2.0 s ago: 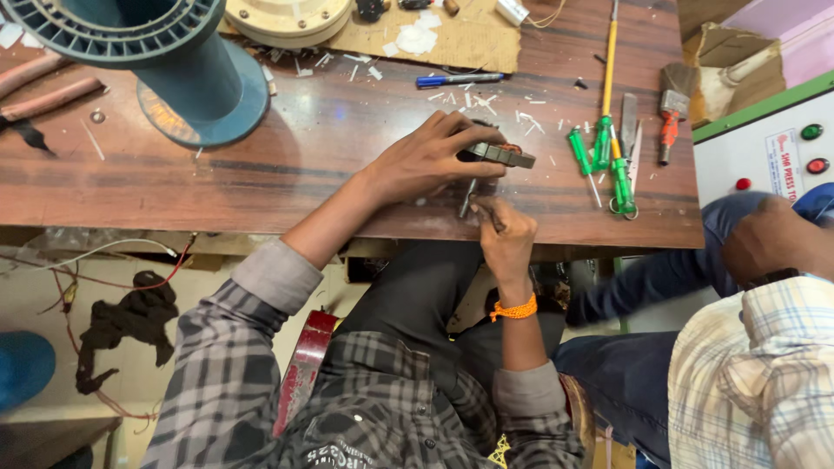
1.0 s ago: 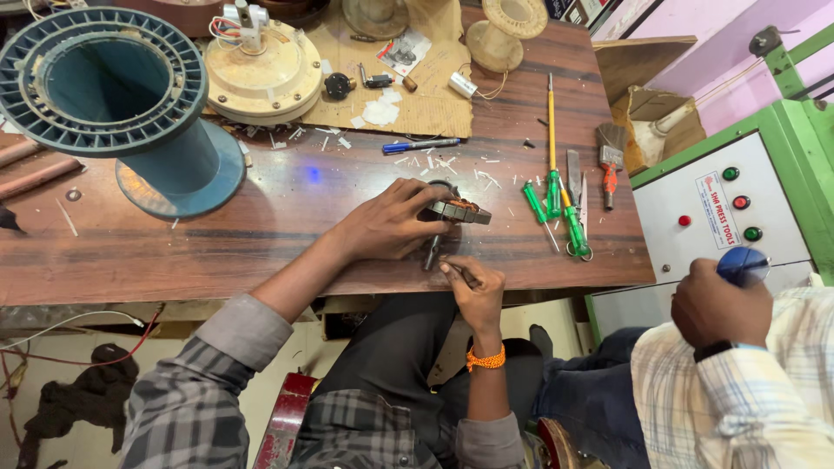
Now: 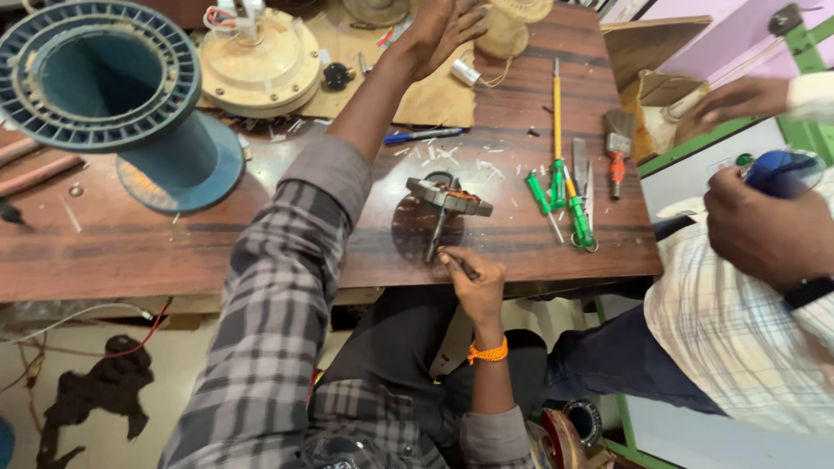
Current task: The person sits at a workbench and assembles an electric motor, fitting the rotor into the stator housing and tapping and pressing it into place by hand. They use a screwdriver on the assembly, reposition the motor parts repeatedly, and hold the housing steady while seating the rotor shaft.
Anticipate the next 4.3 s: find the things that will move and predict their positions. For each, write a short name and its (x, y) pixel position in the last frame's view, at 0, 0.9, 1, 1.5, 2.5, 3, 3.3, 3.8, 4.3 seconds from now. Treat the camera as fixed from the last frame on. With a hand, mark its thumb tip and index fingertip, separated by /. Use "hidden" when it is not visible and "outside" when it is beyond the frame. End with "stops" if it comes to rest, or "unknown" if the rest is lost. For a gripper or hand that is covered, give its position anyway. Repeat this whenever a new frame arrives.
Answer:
left hand: outside (376, 245)/(405, 238) (276, 192)/(317, 173) (405, 270)/(425, 240) unknown

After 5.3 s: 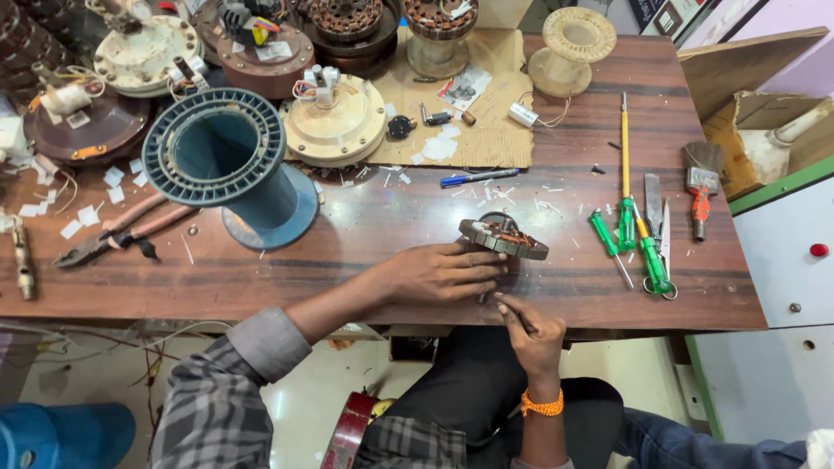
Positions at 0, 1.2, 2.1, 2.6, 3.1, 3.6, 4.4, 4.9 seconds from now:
thin dark metal hand tool: (521, 319) (539, 316) (529, 320) (540, 248) (543, 211) (596, 227) (521, 286) (530, 293)
left hand: (461, 292)/(492, 279) (474, 277)/(497, 272) (465, 284)/(485, 278) (493, 272)/(491, 264) (496, 256)/(498, 254) (503, 270)/(515, 245) (493, 262)/(520, 238) (508, 267)/(514, 235)
right hand: (504, 304)/(504, 294) (519, 300)/(522, 296) (509, 307)/(512, 304) (519, 240)/(522, 237) (523, 216)/(526, 214) (567, 224)/(568, 222) (510, 274)/(512, 270) (508, 281)/(512, 278)

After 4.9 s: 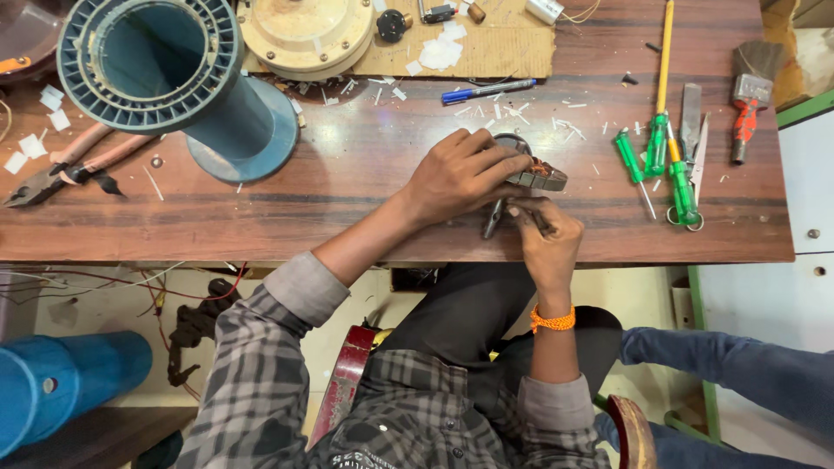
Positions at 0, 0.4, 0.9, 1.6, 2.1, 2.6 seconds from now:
copper-wound motor stator with shaft: (526, 175) (524, 174) (523, 172) (520, 162) (517, 158) (526, 158)
thin dark metal hand tool: (538, 221) (533, 225) (521, 231) (556, 241) (575, 149) (621, 121)
left hand: (517, 193)/(525, 156) (497, 183)/(521, 158) (499, 185)/(519, 156) (499, 196)/(514, 187) (508, 192)/(505, 183) (527, 180)/(519, 173)
right hand: (515, 208)/(519, 205) (510, 212)/(513, 207) (508, 214)/(508, 206) (534, 228)/(533, 215) (544, 142)/(550, 142) (586, 116)/(590, 116)

